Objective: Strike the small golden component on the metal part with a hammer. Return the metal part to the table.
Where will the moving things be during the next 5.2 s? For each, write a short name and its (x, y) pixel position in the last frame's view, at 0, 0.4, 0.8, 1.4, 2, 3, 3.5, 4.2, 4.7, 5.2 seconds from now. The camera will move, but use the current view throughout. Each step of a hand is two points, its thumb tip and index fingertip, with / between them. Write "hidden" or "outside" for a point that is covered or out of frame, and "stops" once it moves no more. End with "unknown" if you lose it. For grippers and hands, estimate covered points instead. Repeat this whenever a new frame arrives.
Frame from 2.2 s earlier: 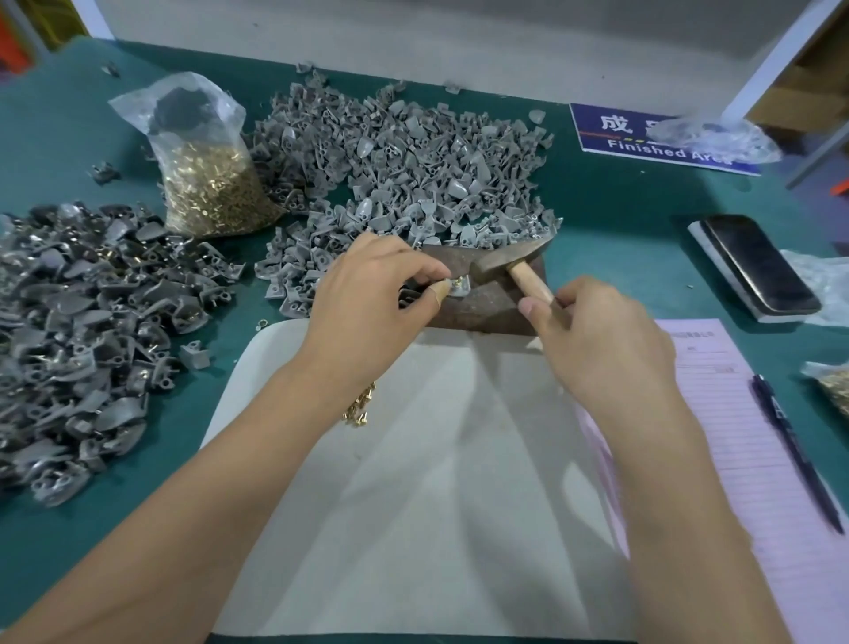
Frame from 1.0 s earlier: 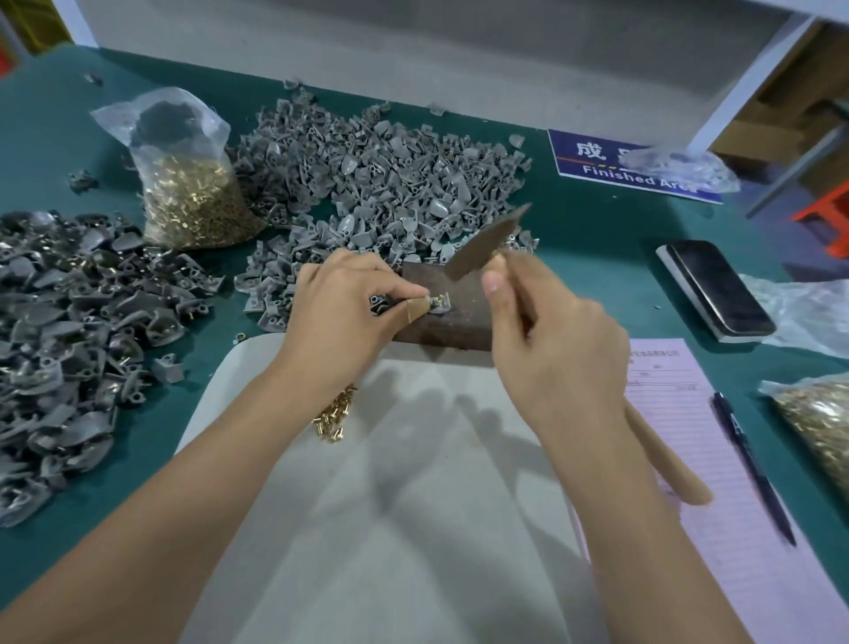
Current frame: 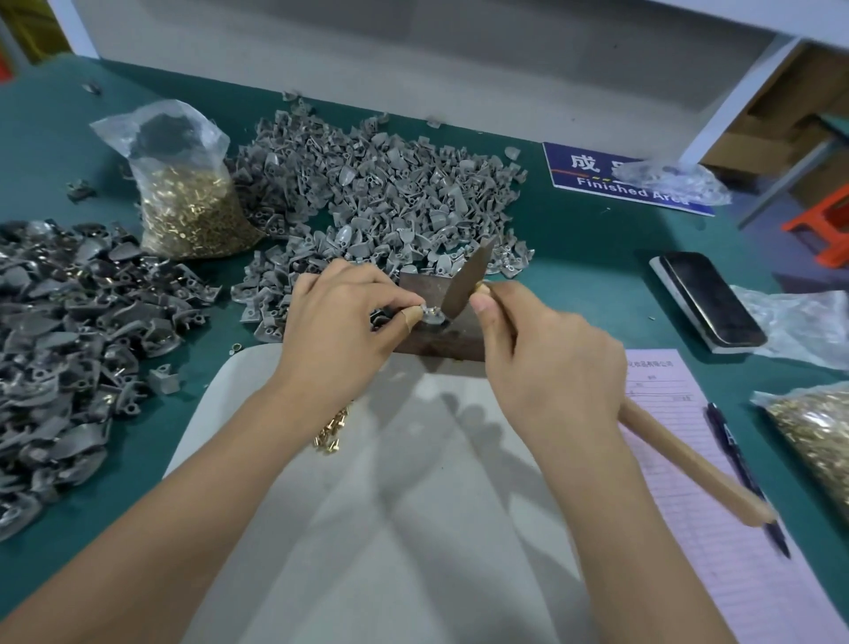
wooden-handled hammer: (482, 289) (471, 290) (500, 295) (511, 304) (522, 309) stops
small grey metal part: (432, 315) (430, 315) (433, 314) (414, 286) (132, 388) hidden hidden hidden hidden hidden
left hand: (422, 306)/(422, 302) (423, 306)/(422, 301) (420, 308)/(421, 303) (399, 287)/(400, 289) (99, 400)/(104, 381) (160, 395)/(163, 385) (315, 358)/(322, 357) (300, 350)/(323, 341) (295, 351)/(318, 344) (269, 380)/(296, 346)
right hand: (481, 293)/(485, 302) (470, 292)/(474, 299) (514, 305)/(507, 293) (522, 328)/(516, 295) (140, 401)/(135, 368) (326, 346)/(314, 338) (356, 384)/(330, 368) (375, 371)/(355, 363) (377, 387)/(353, 378) (358, 384)/(339, 376)

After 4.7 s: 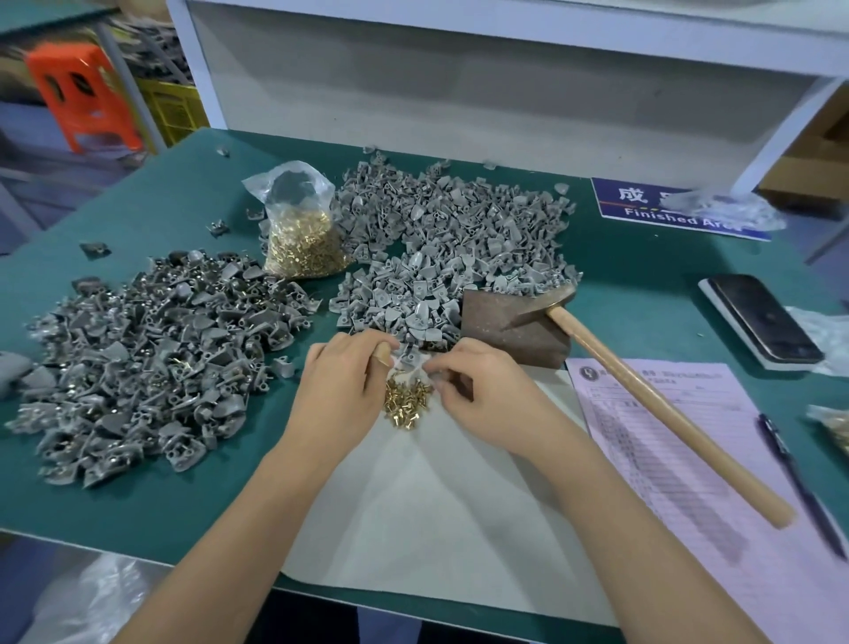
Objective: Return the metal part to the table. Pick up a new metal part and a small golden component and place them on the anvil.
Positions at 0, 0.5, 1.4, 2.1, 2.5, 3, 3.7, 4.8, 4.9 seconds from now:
small grey metal part: hidden hidden (420, 341) (499, 313) (497, 317) (503, 330) stops
left hand: (382, 347)/(399, 343) (361, 370)/(386, 340) (416, 347)/(425, 332) (492, 311)/(500, 300) (490, 318)/(496, 306) (495, 325)/(496, 319) stops
right hand: (445, 381)/(425, 373) (430, 376)/(415, 370) (439, 377)/(438, 377) (518, 312)/(517, 308) (537, 323)/(532, 300) (515, 324)/(507, 320) (508, 315)/(503, 323) (508, 324)/(502, 335) (508, 326)/(502, 337)

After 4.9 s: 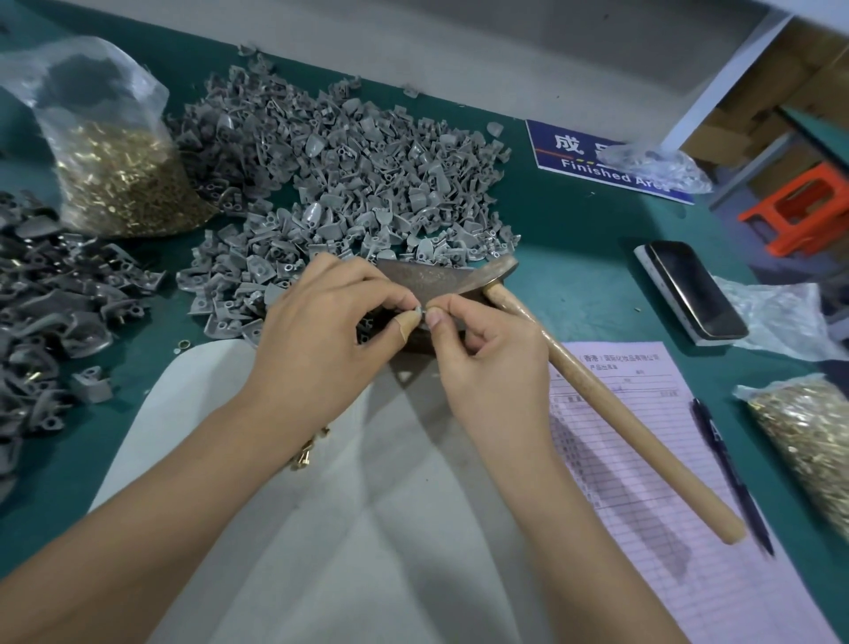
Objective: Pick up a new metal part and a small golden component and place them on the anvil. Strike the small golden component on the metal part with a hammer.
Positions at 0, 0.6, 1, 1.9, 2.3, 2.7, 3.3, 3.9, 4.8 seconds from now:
wooden-handled hammer: (511, 305) (515, 290) (491, 291) (478, 293) (488, 295) (536, 260) (487, 291) (552, 249) (501, 270)
right hand: (436, 314)/(429, 328) (538, 301)/(532, 325) (505, 300)/(494, 280) (484, 308)/(477, 293) (481, 312)/(476, 292) (533, 285)/(538, 226) (495, 305)/(482, 266) (566, 271)/(580, 214) (516, 290)/(514, 245)

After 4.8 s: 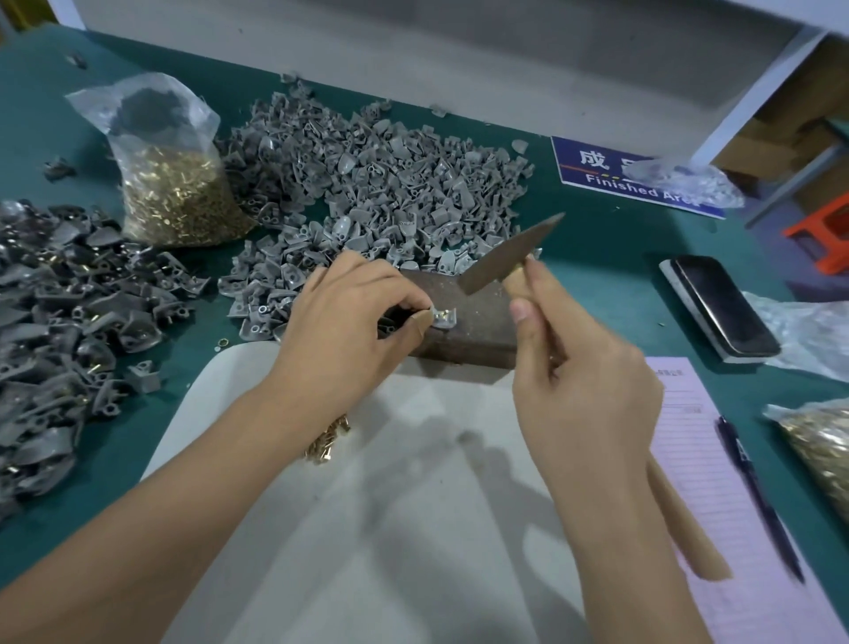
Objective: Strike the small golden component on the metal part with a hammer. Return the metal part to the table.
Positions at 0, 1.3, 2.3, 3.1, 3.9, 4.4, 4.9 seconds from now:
wooden-handled hammer: (516, 280) (509, 314) stops
small grey metal part: (443, 319) (354, 306) hidden hidden hidden hidden hidden
small grey metal part: hidden hidden hidden hidden (353, 319) (356, 312) (422, 303)
left hand: (433, 314)/(427, 311) (342, 320)/(342, 322) (115, 341)/(125, 324) (334, 401)/(345, 388) (359, 335)/(354, 285) (354, 295)/(360, 292) (415, 289)/(428, 284)
right hand: (531, 300)/(529, 257) (400, 314)/(397, 286) (216, 311)/(205, 309) (354, 403)/(342, 400) (402, 360)/(398, 350) (413, 349)/(403, 335) (495, 310)/(485, 286)

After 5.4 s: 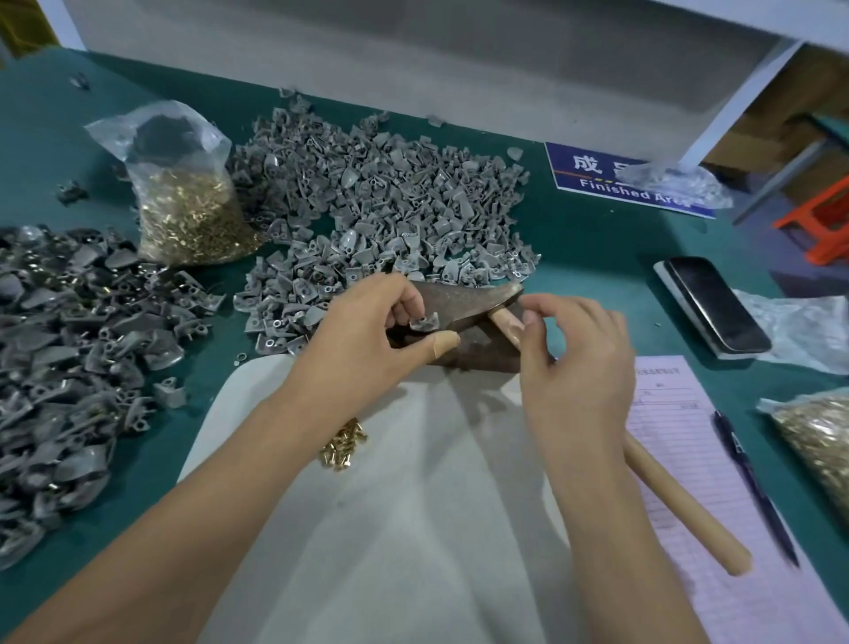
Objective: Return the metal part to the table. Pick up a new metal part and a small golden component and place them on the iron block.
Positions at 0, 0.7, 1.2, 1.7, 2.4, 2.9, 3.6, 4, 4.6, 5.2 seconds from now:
wooden-handled hammer: (509, 327) (509, 327) (509, 327) (509, 327) (509, 327) (509, 327) (509, 327) (516, 319) (509, 286) (487, 305)
small grey metal part: (424, 323) (426, 328) (440, 327) (445, 327) (445, 333) (449, 335) (444, 335) (444, 322) stops
left hand: (452, 339)/(419, 322) (451, 345)/(440, 315) (446, 343)/(454, 311) (435, 336)/(430, 326) (435, 331)/(440, 317) (443, 329)/(444, 319) (435, 326)/(434, 322) (432, 318)/(430, 316) (436, 313)/(433, 311) (429, 314)/(430, 308)
right hand: (537, 313)/(524, 299) (506, 330)/(493, 315) (500, 309)/(502, 308) (471, 320)/(467, 319) (459, 324)/(458, 327) (462, 319)/(455, 332) (462, 319)/(459, 334) (521, 332)/(537, 322) (517, 298)/(513, 275) (494, 319)/(490, 292)

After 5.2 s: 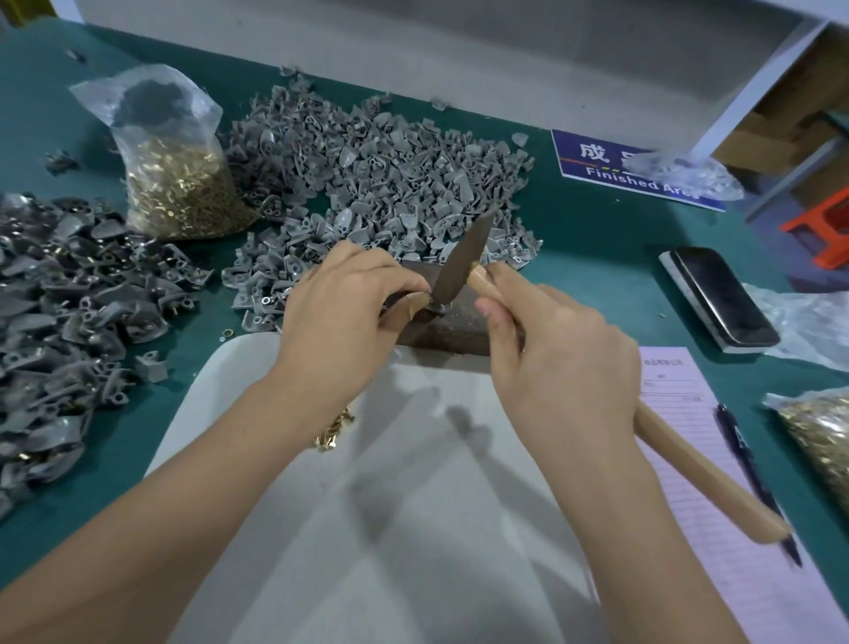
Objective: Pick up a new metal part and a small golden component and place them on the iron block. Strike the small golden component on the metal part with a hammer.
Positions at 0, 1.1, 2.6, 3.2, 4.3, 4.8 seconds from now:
wooden-handled hammer: (482, 280) (486, 283) (520, 290) (576, 241) (504, 290) (510, 294)
small grey metal part: (436, 308) (441, 306) (442, 303) (443, 305) (441, 305) (424, 289)
small golden rivet: hidden hidden (445, 300) (444, 301) hidden (426, 286)
left hand: (423, 294)/(425, 288) (422, 307)/(428, 291) (428, 298)/(430, 295) (426, 296)/(432, 296) (431, 296)/(433, 291) (405, 289)/(409, 282)
right hand: (489, 298)/(486, 270) (492, 304)/(486, 276) (529, 302)/(526, 279) (580, 261)/(595, 216) (511, 306)/(506, 272) (530, 316)/(516, 276)

